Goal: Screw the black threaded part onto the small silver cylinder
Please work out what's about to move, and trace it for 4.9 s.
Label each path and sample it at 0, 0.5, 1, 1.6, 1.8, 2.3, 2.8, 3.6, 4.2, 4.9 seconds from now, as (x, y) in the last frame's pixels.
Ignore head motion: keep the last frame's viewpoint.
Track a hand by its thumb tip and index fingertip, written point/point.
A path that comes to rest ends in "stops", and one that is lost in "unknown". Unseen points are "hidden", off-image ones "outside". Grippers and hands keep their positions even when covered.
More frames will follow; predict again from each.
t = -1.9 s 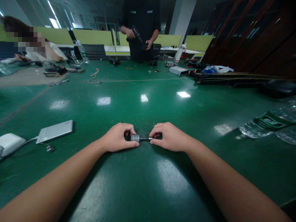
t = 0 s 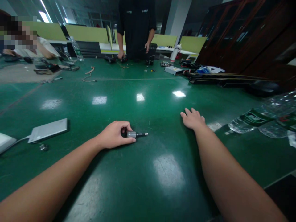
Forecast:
black spring-like threaded part: (168, 126) (157, 129) (144, 133) (140, 133) (141, 133) (140, 133) (139, 132) (142, 134) (143, 134) (145, 134)
right hand: (181, 111)/(185, 107) (165, 125)/(158, 119) (149, 133)/(140, 123) (142, 138)/(133, 126) (142, 137)/(136, 132) (139, 138)/(136, 134) (138, 137)/(135, 135) (142, 138)/(139, 137) (145, 138)/(140, 137) (148, 138)/(143, 136)

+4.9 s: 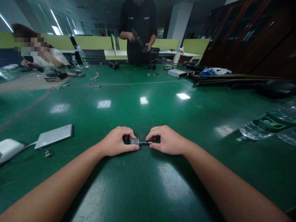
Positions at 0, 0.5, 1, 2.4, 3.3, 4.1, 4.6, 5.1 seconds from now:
black spring-like threaded part: (148, 142) (151, 142) (158, 137) (144, 142) (144, 142) (145, 143) (145, 142) (148, 142)
right hand: (151, 146)/(146, 144) (153, 145)/(148, 143) (160, 140)/(155, 137) (142, 146)/(140, 143) (142, 146)/(140, 143) (144, 146)/(141, 144) (147, 146)/(144, 144) (150, 145)/(148, 143)

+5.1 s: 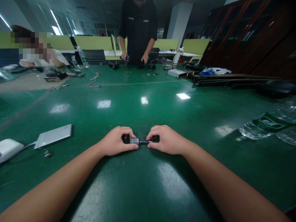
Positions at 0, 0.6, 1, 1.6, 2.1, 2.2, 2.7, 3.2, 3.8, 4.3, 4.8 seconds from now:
black spring-like threaded part: (148, 142) (155, 140) (155, 140) (144, 142) (144, 142) (143, 142) (143, 141) (143, 142) (143, 141) (144, 142) (147, 141)
right hand: (149, 145)/(147, 143) (154, 145)/(152, 142) (155, 143)/(153, 141) (148, 145)/(141, 135) (144, 145)/(142, 142) (144, 145)/(142, 143) (141, 144)/(139, 142) (142, 144)/(140, 143) (144, 145)/(142, 143) (145, 144)/(143, 143) (148, 144)/(146, 142)

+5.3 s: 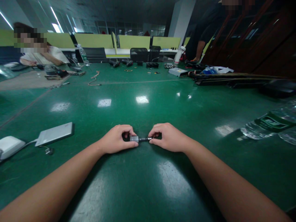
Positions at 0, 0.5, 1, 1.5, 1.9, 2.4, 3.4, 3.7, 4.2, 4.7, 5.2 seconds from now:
black spring-like threaded part: (149, 139) (156, 137) (143, 139) (144, 139) (143, 139) (144, 139) (145, 140) (146, 140) (147, 139) (149, 139) (151, 138)
right hand: (151, 142)/(149, 140) (156, 140)/(154, 139) (146, 142)/(141, 137) (145, 142)/(141, 139) (143, 142)/(139, 140) (143, 143)/(140, 140) (146, 143)/(142, 140) (147, 143)/(143, 141) (149, 143)/(145, 140) (150, 142)/(146, 140) (152, 141)/(149, 139)

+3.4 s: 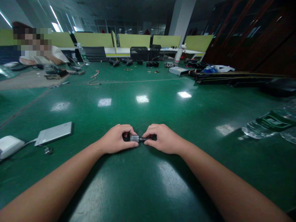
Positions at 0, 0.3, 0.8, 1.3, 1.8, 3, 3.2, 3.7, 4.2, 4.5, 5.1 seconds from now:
black spring-like threaded part: (144, 139) (145, 139) (146, 139) (148, 139) (150, 138) (156, 136) (148, 138) (144, 138) stops
right hand: (146, 142)/(142, 140) (146, 143)/(143, 140) (148, 142)/(144, 140) (150, 142)/(146, 140) (152, 141)/(148, 139) (157, 139)/(154, 138) (150, 141)/(146, 137) (145, 144)/(142, 138) (144, 143)/(142, 141) stops

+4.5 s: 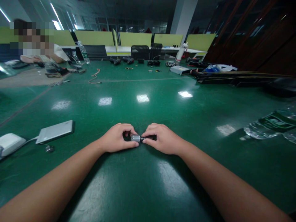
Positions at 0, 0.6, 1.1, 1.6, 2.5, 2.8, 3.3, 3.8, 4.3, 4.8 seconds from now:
black spring-like threaded part: (144, 139) (144, 139) (144, 139) (145, 139) (147, 138) (147, 138) (147, 138) (150, 134) (159, 132) (146, 136)
right hand: (144, 141)/(140, 139) (143, 142)/(141, 141) (144, 143)/(142, 141) (146, 143)/(143, 140) (150, 142)/(147, 140) (150, 142)/(147, 139) (150, 143)/(148, 140) (151, 138)/(149, 135) (160, 136)/(157, 133) (151, 138)/(142, 126)

